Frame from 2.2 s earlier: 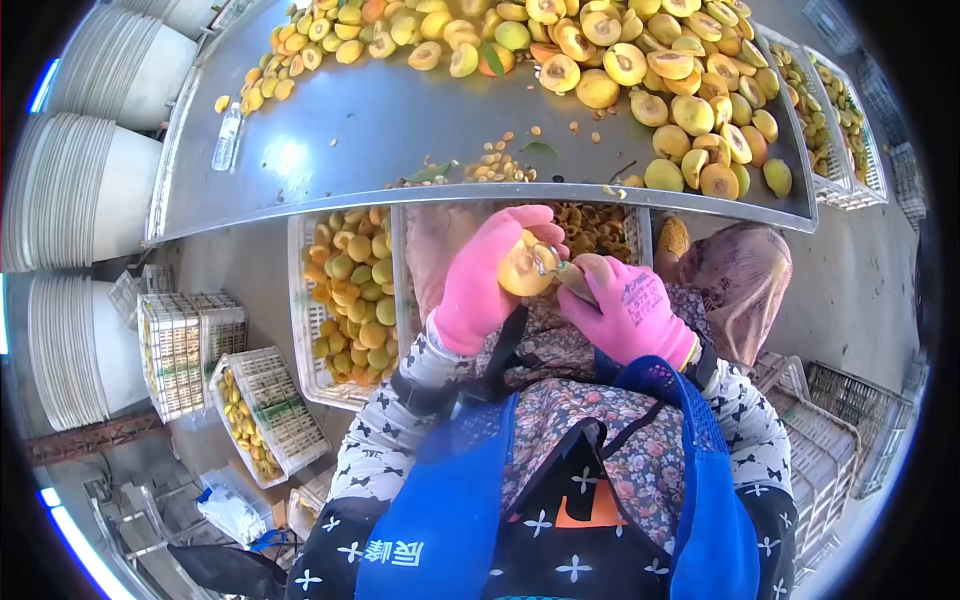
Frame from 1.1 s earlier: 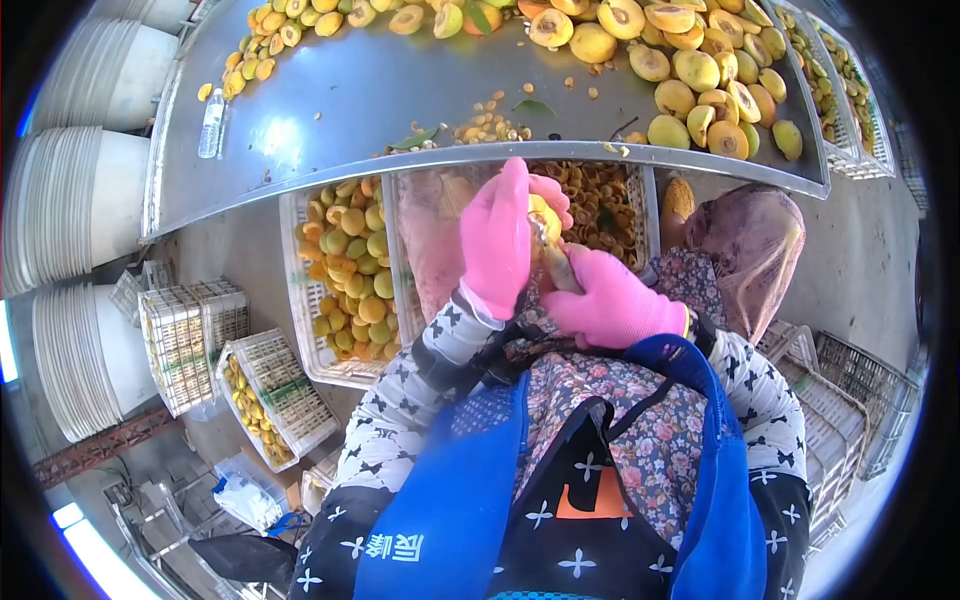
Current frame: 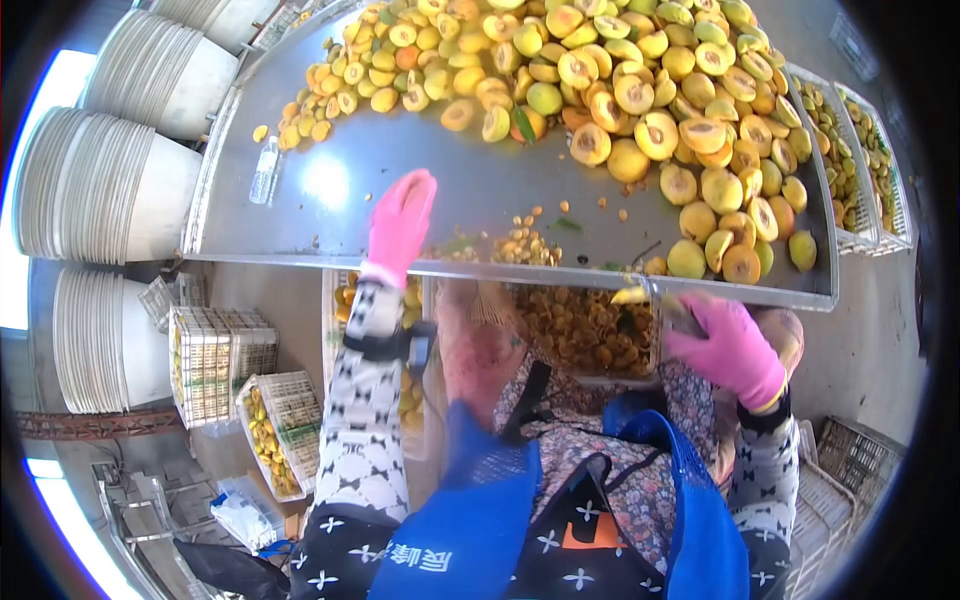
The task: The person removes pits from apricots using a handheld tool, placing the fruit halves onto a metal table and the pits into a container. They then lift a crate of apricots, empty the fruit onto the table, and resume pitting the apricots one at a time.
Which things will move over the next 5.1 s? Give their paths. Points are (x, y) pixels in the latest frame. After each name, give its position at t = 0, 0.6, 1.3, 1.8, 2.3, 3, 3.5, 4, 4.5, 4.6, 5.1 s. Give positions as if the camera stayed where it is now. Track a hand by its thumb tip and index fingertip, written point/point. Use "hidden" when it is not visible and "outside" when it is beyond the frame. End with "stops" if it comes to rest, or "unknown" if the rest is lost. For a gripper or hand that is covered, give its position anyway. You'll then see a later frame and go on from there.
pitting tool with metal loop: (669, 309) (657, 285) (597, 331) (559, 365) (602, 410) (685, 319) (643, 283) (602, 336) (575, 378) (576, 378) (568, 404)
yellow apricot half: (459, 115) (482, 164) (549, 339) (543, 348) (436, 343) hidden hidden hidden hidden hidden hidden
yellow apricot half: (655, 135) (655, 135) (655, 135) (655, 135) (655, 135) (659, 165) (585, 292) (562, 343) (572, 336) (574, 329) (534, 374)
yellow apricot half: (497, 123) (530, 150) (515, 150) stops
left hand: (422, 186)/(416, 179) (484, 164)/(484, 146) (562, 319)/(574, 292) (522, 295)/(559, 292) (445, 308)/(448, 292) (657, 174)/(663, 137) (577, 270)/(585, 229) (560, 318)/(575, 277) (559, 302)/(576, 293) (566, 298)/(581, 297) (546, 334)/(561, 356)
right hand: (671, 337)/(679, 311) (651, 315)/(656, 272) (605, 350)/(613, 334) (548, 399)/(558, 385) (607, 431)/(620, 412) (681, 351)/(691, 328) (615, 307)/(611, 280) (610, 362)/(619, 335) (557, 420)/(562, 411) (557, 425)/(558, 417) (565, 441)/(560, 434)

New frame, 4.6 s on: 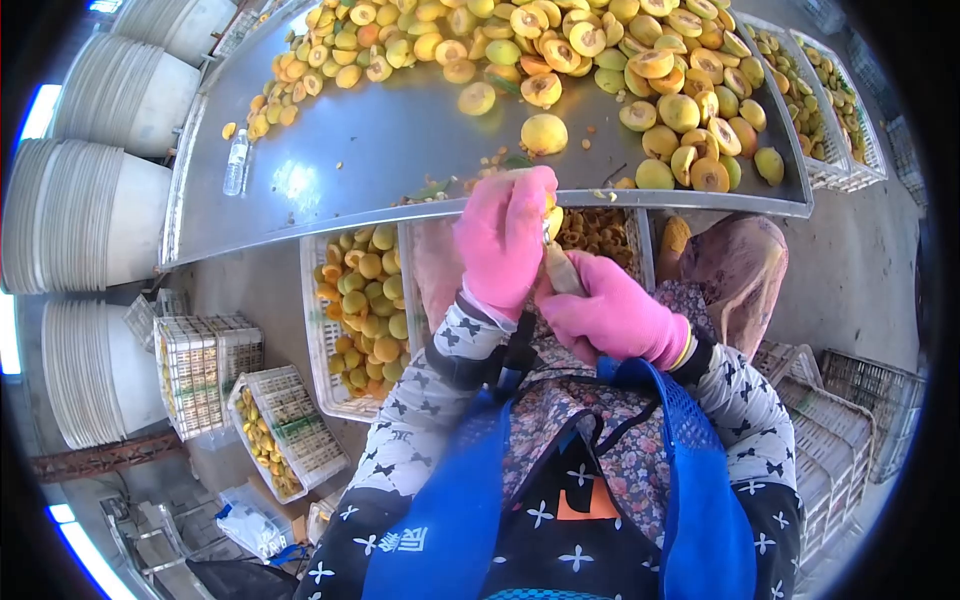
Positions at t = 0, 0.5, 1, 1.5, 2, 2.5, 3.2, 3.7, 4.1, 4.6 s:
pitting tool with metal loop: (559, 265) (557, 307) (628, 236) (594, 207) (572, 244) (548, 275) (592, 244) (556, 297) (585, 307) (633, 248)
yellow apricot half: (549, 219) (517, 275) hidden hidden hidden hidden hidden hidden hidden hidden
yellow apricot half: (543, 135) (543, 135) (552, 127) (539, 184) (535, 226) (527, 207) (475, 224) hidden hidden hidden
small apricot piece with pit: hidden hidden hidden hidden hidden hidden (581, 202) (529, 259) (549, 272) (462, 487)
left hand: (535, 182)/(551, 188) (522, 229)/(542, 257) (558, 141)/(538, 100) (501, 138)/(551, 132) (553, 210)/(554, 184) (516, 180)/(528, 155) (441, 199)/(488, 181) (463, 243)/(500, 190) (514, 262)/(542, 235) (415, 503)/(482, 502)
right hand: (549, 317)/(549, 313) (560, 345)/(554, 342) (636, 263)/(643, 243) (593, 234)/(600, 192) (573, 279)/(582, 250) (539, 321)/(546, 303) (573, 276)/(576, 251) (571, 333)/(544, 340) (609, 345)/(562, 346) (635, 283)/(604, 266)

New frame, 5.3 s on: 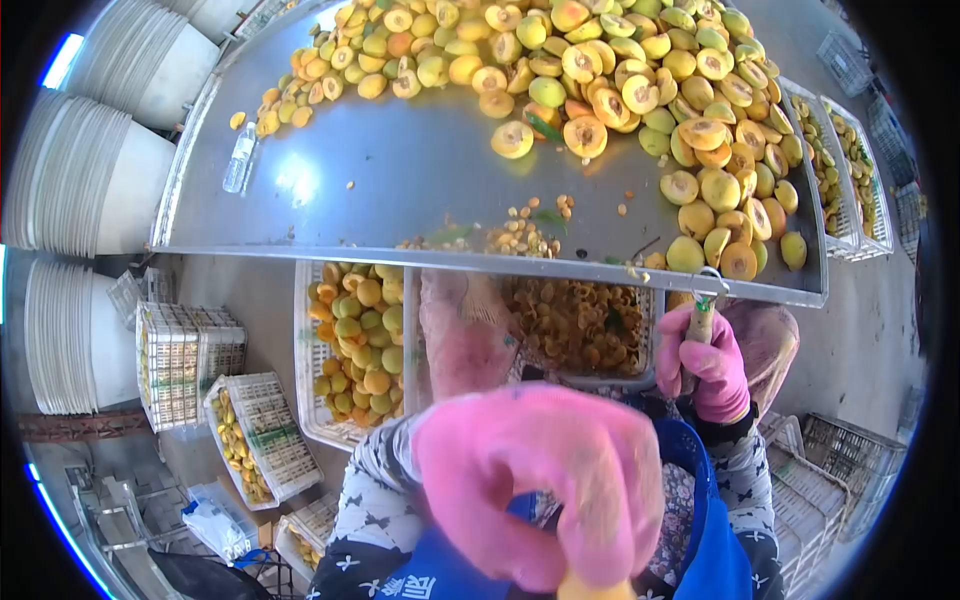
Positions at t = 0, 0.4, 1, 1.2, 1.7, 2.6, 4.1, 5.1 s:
pitting tool with metal loop: (701, 321) (700, 299) (732, 277) (705, 284) (674, 298) (610, 355) (601, 381) (681, 336)
orange-yellow apricot half: (585, 136) (585, 136) (599, 159) (587, 179) (594, 299) (591, 331) (589, 344) hidden
left hand: (538, 596)/(581, 588) (600, 538)/(668, 510) (613, 157)/(580, 134) (597, 178)/(583, 159) (596, 295)/(608, 259) (590, 292)/(604, 276) (609, 304)/(613, 325) (535, 162)/(516, 136)
right hand: (689, 353)/(664, 327) (690, 326)/(667, 305) (714, 300)/(700, 277) (688, 300)/(681, 275) (652, 321)/(668, 290) (602, 385)/(620, 368) (596, 421)/(587, 420) (680, 350)/(692, 338)

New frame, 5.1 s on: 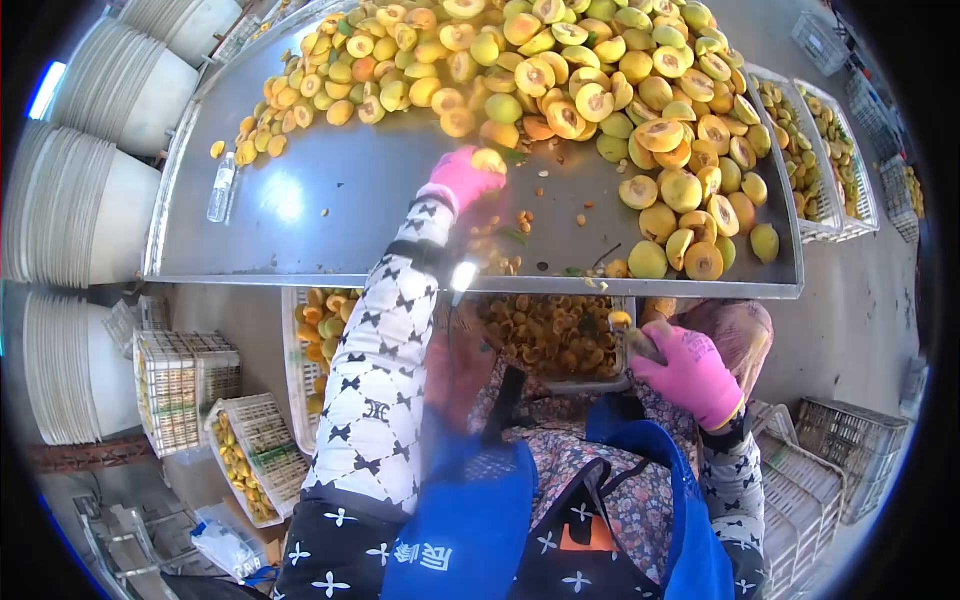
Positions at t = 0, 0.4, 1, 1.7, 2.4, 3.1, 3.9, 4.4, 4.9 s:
pitting tool with metal loop: (641, 342) (641, 336) (577, 350) (571, 415) (549, 359) (529, 373) (523, 397) (573, 380) (658, 354)
yellow apricot half: (486, 162) (483, 268) (549, 345) (523, 375) (517, 365) (519, 346) (508, 370) hidden hidden
yellow apricot half: (681, 189) (681, 189) (681, 189) (681, 189) (681, 189) (681, 189) (681, 189) (681, 189) (645, 212)
left hand: (495, 179)/(476, 154) (471, 244)/(495, 214) (547, 332)/(550, 296) (549, 388)/(561, 356) (508, 333)/(526, 309) (494, 303)/(524, 310) (501, 319)/(532, 347) (388, 291)/(390, 276) (691, 205)/(720, 187)
right hand: (640, 356)/(652, 343) (637, 358)/(651, 338) (550, 401)/(559, 379) (565, 444)/(554, 439) (551, 380)/(563, 361) (523, 403)/(532, 385) (519, 435)/(526, 432) (587, 388)/(597, 373) (662, 378)/(668, 351)

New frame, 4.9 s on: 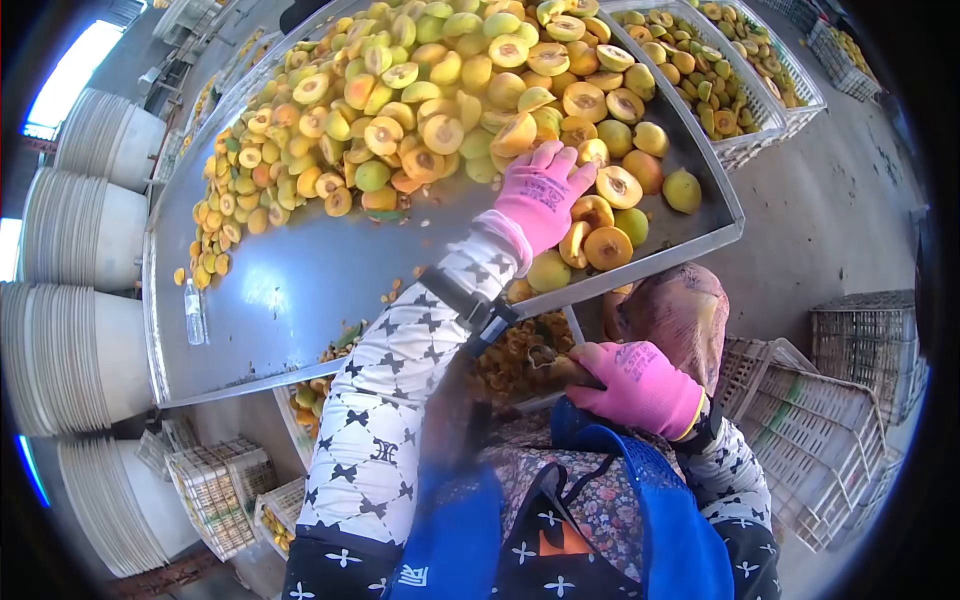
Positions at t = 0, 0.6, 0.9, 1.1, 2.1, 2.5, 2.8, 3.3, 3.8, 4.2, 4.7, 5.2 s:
pitting tool with metal loop: (567, 371) (484, 358) (457, 369) (458, 375) (449, 407) (452, 444) (515, 354) (556, 354) (444, 380) (446, 378) (436, 424) (453, 419)
yellow apricot half: (501, 242) (410, 335) (404, 380) (398, 382) (424, 381) (388, 430) hidden hidden hidden hidden hidden hidden
yellow apricot half: (450, 276) (450, 276) (450, 276) (450, 276) (450, 276) (450, 276) (450, 276) (453, 249) (340, 431) (356, 448) (353, 463) (375, 445)
left hand: (568, 198)/(591, 164) (363, 314)/(405, 276) (371, 362)/(389, 328) (399, 366)/(395, 339) (404, 360)/(424, 351) (386, 421)/(398, 405) (307, 386)/(302, 365) (471, 246)/(459, 205) (358, 357)/(380, 328) (377, 371)/(387, 349) (359, 384)/(400, 373) (368, 364)/(420, 370)
right hand: (576, 394)/(580, 363) (481, 385)/(485, 343) (463, 392)/(467, 363) (466, 403)/(472, 381) (450, 440)/(455, 424) (456, 482)/(464, 473) (523, 383)/(536, 363) (563, 372)/(571, 348) (452, 397)/(442, 364) (462, 399)/(459, 372) (432, 459)/(441, 445) (454, 450)/(458, 444)

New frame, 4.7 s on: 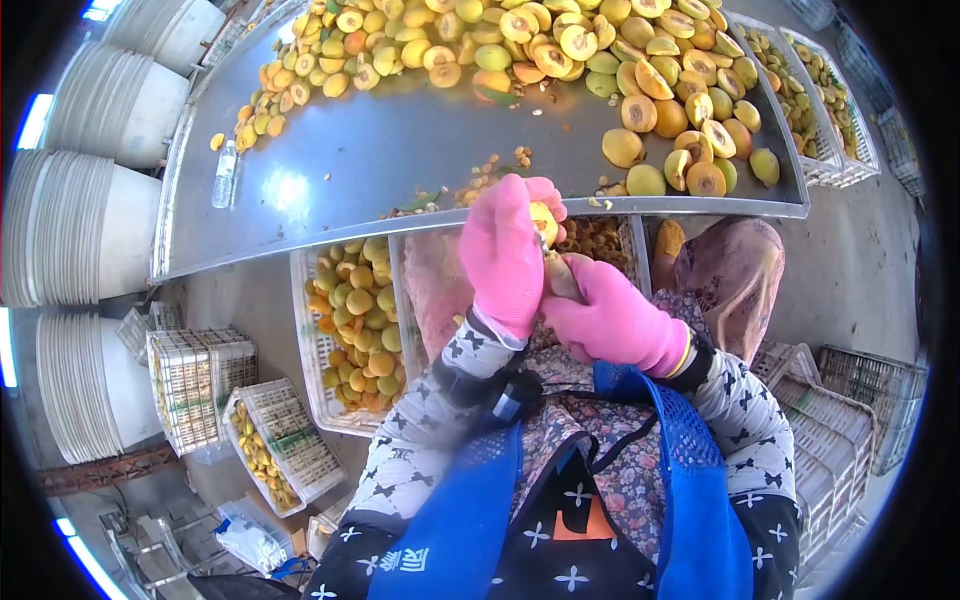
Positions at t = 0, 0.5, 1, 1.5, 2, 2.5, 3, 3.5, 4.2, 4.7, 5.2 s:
pitting tool with metal loop: (557, 271) (563, 280) (565, 294) (593, 315) (659, 248) (588, 226) (565, 271) (547, 277) (552, 294) (542, 304) (544, 308)
yellow apricot half: (542, 225) (535, 245) (538, 252) hidden hidden hidden hidden hidden hidden hidden hidden
orange-yellow apricot half: (622, 147) (622, 147) (622, 147) (622, 147) (583, 137) (552, 210) (547, 224) (534, 231) (534, 260) (521, 277) (520, 279)
left hand: (508, 183)/(544, 195) (494, 187)/(551, 208) (511, 194)/(553, 227) (465, 200)/(456, 178) (581, 120)/(595, 114) (552, 188)/(569, 167) (521, 179)/(550, 186) (494, 190)/(540, 203) (506, 202)/(550, 236) (507, 222)/(539, 254) (504, 223)/(542, 260)
right hand: (542, 311)/(550, 302) (556, 315)/(558, 312) (560, 328)/(564, 325) (615, 318)/(625, 299) (662, 267)/(673, 247) (591, 250)/(600, 208) (556, 310)/(567, 276) (544, 307)/(550, 288) (545, 335)/(546, 330) (543, 344)/(549, 343) (545, 348)/(554, 349)

